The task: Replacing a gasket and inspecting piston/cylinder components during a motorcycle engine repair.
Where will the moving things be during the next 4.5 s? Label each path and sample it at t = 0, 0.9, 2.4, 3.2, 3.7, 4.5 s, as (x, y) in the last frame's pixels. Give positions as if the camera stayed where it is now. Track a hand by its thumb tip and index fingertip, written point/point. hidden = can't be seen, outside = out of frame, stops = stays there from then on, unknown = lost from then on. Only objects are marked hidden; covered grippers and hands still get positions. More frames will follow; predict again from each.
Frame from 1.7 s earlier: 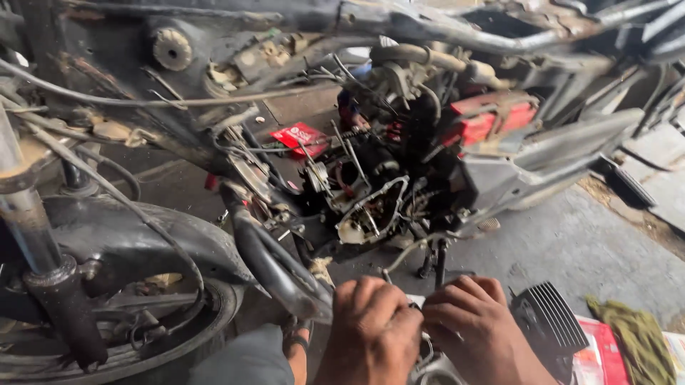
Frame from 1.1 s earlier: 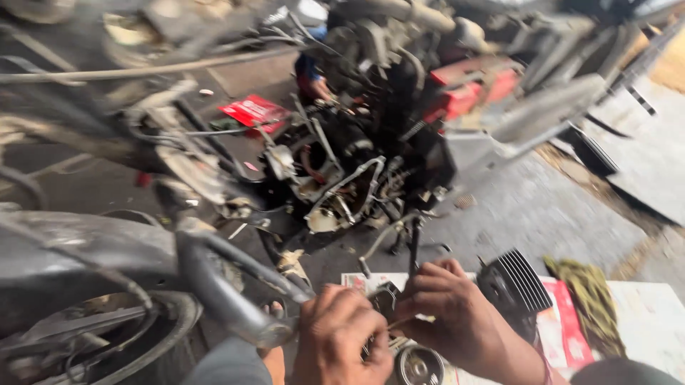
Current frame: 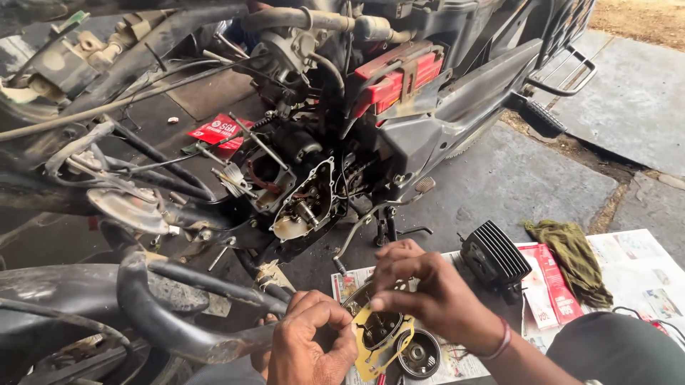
yellow paper gasket: (382, 337) (373, 284) (388, 267) (391, 298) (394, 298) (412, 289)
left hand: (346, 335)/(342, 329) (353, 322)/(333, 281) (341, 304)/(342, 299) (366, 307)/(363, 297) (370, 307)/(366, 303) (380, 303)/(375, 298)
right hand: (370, 312)/(377, 304) (389, 288)/(393, 281) (409, 255)/(392, 251) (406, 290)/(402, 287) (418, 272)/(412, 257) (446, 278)/(449, 276)

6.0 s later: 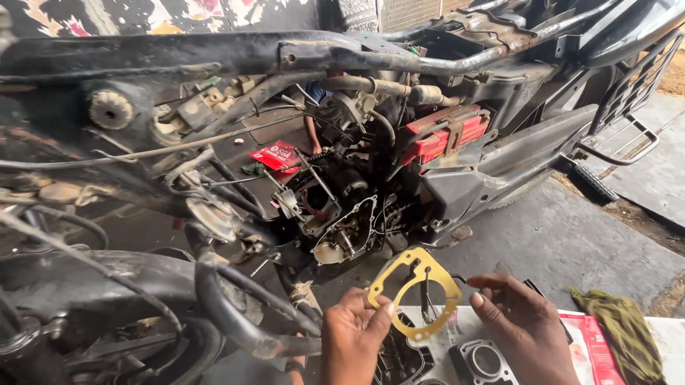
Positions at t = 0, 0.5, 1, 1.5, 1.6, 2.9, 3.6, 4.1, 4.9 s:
yellow paper gasket: (415, 293) (424, 304) (421, 308) (412, 310) (414, 310) (426, 319) (422, 337) (425, 370) (388, 312)
left hand: (391, 311)/(390, 308) (392, 319)/(391, 318) (392, 328)/(394, 323) (349, 305)/(372, 317) (352, 306)/(372, 317) (389, 346)/(384, 342) (374, 329)/(375, 314) (407, 362)/(408, 355) (375, 322)/(378, 319)
right hand: (472, 302)/(471, 286) (473, 314)/(467, 295) (462, 301)/(458, 299) (452, 297)/(447, 302) (453, 299)/(448, 303) (459, 298)/(450, 305) (445, 307)/(443, 313) (420, 334)/(422, 338) (423, 321)/(416, 323)

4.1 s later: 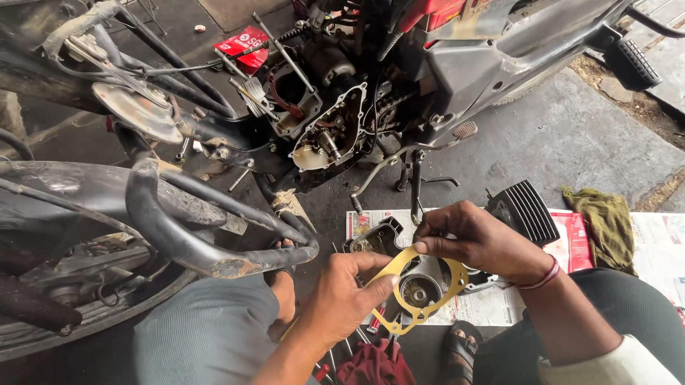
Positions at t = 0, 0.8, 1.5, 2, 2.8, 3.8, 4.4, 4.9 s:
yellow paper gasket: (417, 287) (379, 222) (401, 194) (434, 175) (369, 141) (235, 48) (248, 57) (252, 62)
left hand: (398, 280)/(399, 270) (363, 233)/(367, 229) (346, 245)/(345, 217) unknown
right hand: (416, 250)/(417, 251) (419, 233)/(411, 234) (449, 197)/(446, 195) (478, 178)/(469, 176) (407, 135)/(398, 136) (253, 24)/(260, 28) (264, 32)/(263, 29) (282, 53)/(275, 39)

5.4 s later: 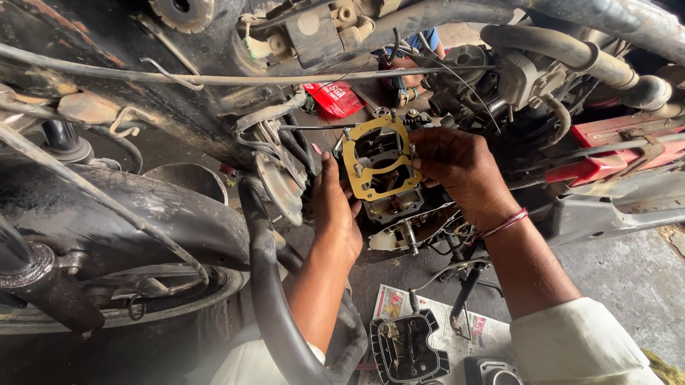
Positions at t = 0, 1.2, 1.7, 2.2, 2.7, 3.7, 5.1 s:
yellow paper gasket: (380, 158) (380, 163) (383, 172) (385, 178) (386, 186) stops
silver piston: hidden (373, 160) (378, 160) (374, 163) (372, 163) (368, 164) (360, 166)
left hand: (325, 159)/(335, 161) (338, 148)/(345, 147) (356, 161)/(337, 136) (359, 154)/(346, 145) (358, 150)/(358, 148) (348, 149)/(342, 146) (345, 150)/(342, 149)
right hand: (413, 165)/(409, 138) (411, 167)/(408, 144) (410, 179)/(403, 151) (403, 187)/(404, 151) (394, 186)/(397, 147) (400, 225)/(395, 202) (423, 189)/(413, 159)

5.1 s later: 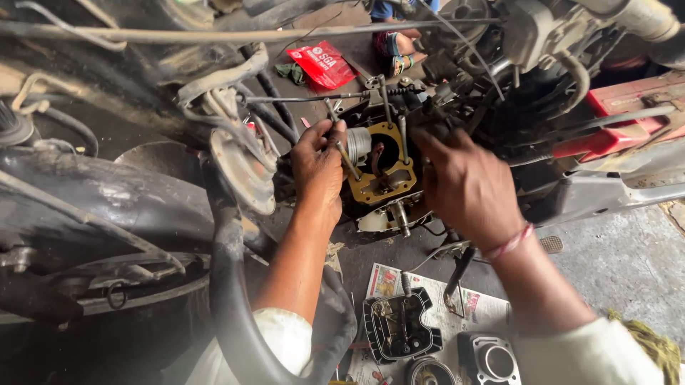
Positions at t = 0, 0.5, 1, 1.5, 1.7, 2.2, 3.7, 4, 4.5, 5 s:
silver piston: (356, 143) (359, 143) (357, 142) (358, 142) (357, 143) (359, 144) (360, 141) (361, 132) (364, 130) (364, 138)
left hand: (340, 124)/(337, 123) (346, 122)/(338, 121) (346, 122)/(336, 122) (346, 122)/(337, 121) (344, 122)/(337, 123) (346, 123)/(338, 125) (346, 122)/(339, 122) (352, 113)/(337, 110) (355, 114)/(326, 107) (356, 121)/(327, 114)
right hand: (425, 170)/(415, 136) (401, 173)/(390, 138) (397, 173)/(392, 137) (409, 160)/(391, 131) (417, 161)/(409, 144) (419, 162)/(415, 145) (436, 204)/(409, 166) (440, 196)/(409, 157) (420, 192)/(417, 170) (419, 185)/(445, 180)

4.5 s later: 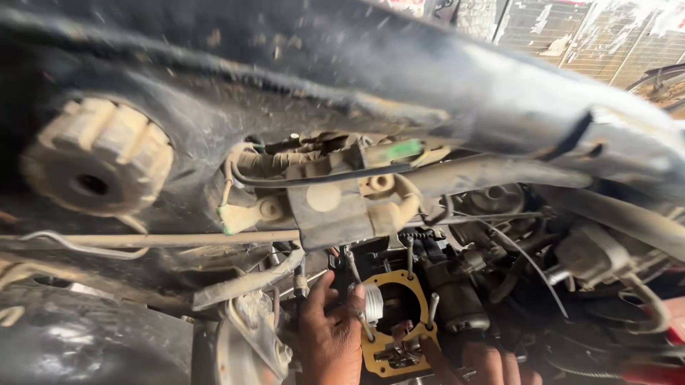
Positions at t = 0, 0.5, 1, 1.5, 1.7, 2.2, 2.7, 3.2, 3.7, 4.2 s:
right hand: (441, 367)/(434, 340) (438, 358)/(468, 354) (440, 360)/(435, 338) (456, 383)/(450, 351) outside/(456, 347) (471, 384)/(432, 338) (483, 378)/(433, 326) (488, 377)/(438, 330) (439, 375)/(426, 340) (441, 376)/(430, 348)

